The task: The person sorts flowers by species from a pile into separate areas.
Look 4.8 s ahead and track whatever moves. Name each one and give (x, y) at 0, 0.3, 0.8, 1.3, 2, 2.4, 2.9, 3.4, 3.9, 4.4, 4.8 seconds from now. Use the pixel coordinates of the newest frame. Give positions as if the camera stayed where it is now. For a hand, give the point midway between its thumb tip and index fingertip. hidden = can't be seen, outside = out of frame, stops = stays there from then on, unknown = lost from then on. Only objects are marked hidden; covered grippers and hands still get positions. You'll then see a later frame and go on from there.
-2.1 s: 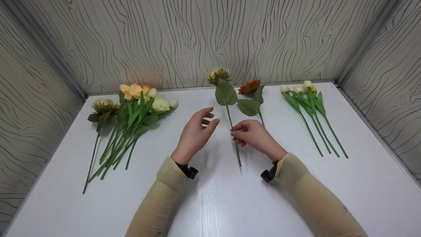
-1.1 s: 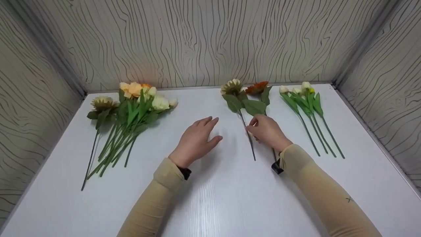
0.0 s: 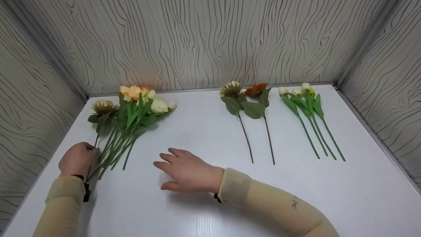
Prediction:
cream sunflower: (97, 136) (98, 136) (106, 120) (207, 104) (236, 105) (250, 109) (247, 115) stops
left hand: (101, 158) (99, 158) (115, 137) (208, 131) (241, 146) (243, 142) unknown
right hand: (164, 180) (161, 176) (193, 151) (225, 128) (244, 118) (257, 119) (256, 123) (260, 119) (231, 136) (176, 168) (168, 172)

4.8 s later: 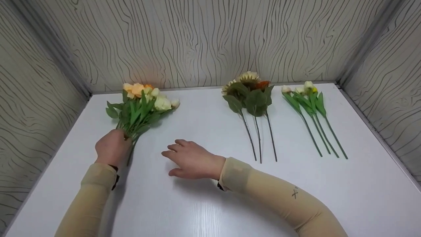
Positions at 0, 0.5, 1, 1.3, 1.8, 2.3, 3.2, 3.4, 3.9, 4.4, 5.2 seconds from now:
white tulip: (137, 121) (137, 120) (167, 109) (209, 105) (238, 103) (235, 105) (311, 114) stops
left hand: (132, 148) (128, 146) (163, 134) (203, 134) (236, 135) (240, 143) (289, 169) (290, 171) (284, 168) (228, 144) (125, 146)
right hand: (172, 169) (189, 160) (215, 138) (229, 127) (238, 120) (240, 119) (324, 123) (324, 128) (320, 125) (279, 113) (180, 164)

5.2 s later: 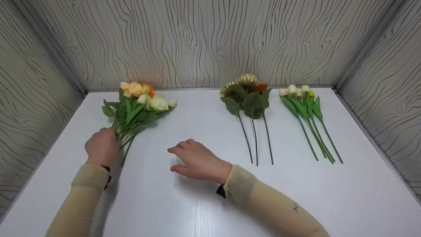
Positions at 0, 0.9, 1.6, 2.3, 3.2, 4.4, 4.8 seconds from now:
white tulip: (126, 126) (126, 122) (171, 117) (228, 106) (265, 106) (301, 122) (303, 115)
left hand: (120, 146) (117, 144) (174, 130) (223, 137) (256, 162) (282, 178) (252, 159)
right hand: (175, 165) (179, 162) (207, 134) (231, 114) (274, 111) (316, 126) (303, 116)

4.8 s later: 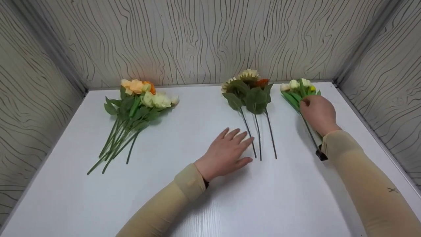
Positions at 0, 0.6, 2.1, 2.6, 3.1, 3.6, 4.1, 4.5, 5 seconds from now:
white rose: (136, 124) (138, 124) (165, 116) (218, 117) (206, 118) (193, 121) stops
left hand: (256, 154) (136, 136) (166, 133) (218, 138) (209, 137) (198, 135) (193, 136) (150, 137) (132, 148)
right hand: (305, 110) (220, 148) (206, 134) (222, 119) (225, 114) (221, 118) (217, 123) (198, 142) (190, 156)

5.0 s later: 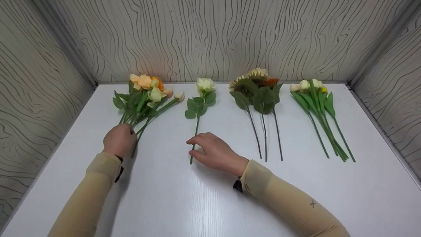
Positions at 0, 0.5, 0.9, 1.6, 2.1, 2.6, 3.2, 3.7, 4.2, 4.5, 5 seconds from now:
pink tulip: (146, 124) (152, 111) (218, 99) (247, 92) (272, 96) (343, 112) (343, 123) (346, 124) (354, 118) stops
left hand: (138, 143) (146, 138) (208, 131) (242, 135) (261, 148) (294, 182) (287, 182) (262, 165) (176, 138) (148, 144) (139, 145)
right hand: (194, 154) (214, 142) (234, 121) (246, 114) (273, 111) (342, 120) (348, 129) (351, 128) (339, 114) (280, 115) (199, 150)

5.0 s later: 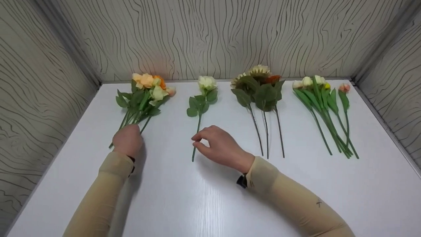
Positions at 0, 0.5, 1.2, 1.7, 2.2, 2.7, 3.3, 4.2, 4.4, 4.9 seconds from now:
pale pink tulip: (141, 117) (143, 117) (203, 101) (244, 91) (243, 91) (265, 95) (345, 112) (339, 116) (338, 105) (338, 105)
left hand: (142, 142) (149, 147) (205, 135) (245, 141) (248, 141) (263, 148) (296, 178) (268, 165) (232, 145) (144, 136)
right hand: (200, 148) (206, 147) (225, 121) (247, 111) (249, 111) (273, 109) (350, 120) (347, 120) (328, 113) (237, 137)

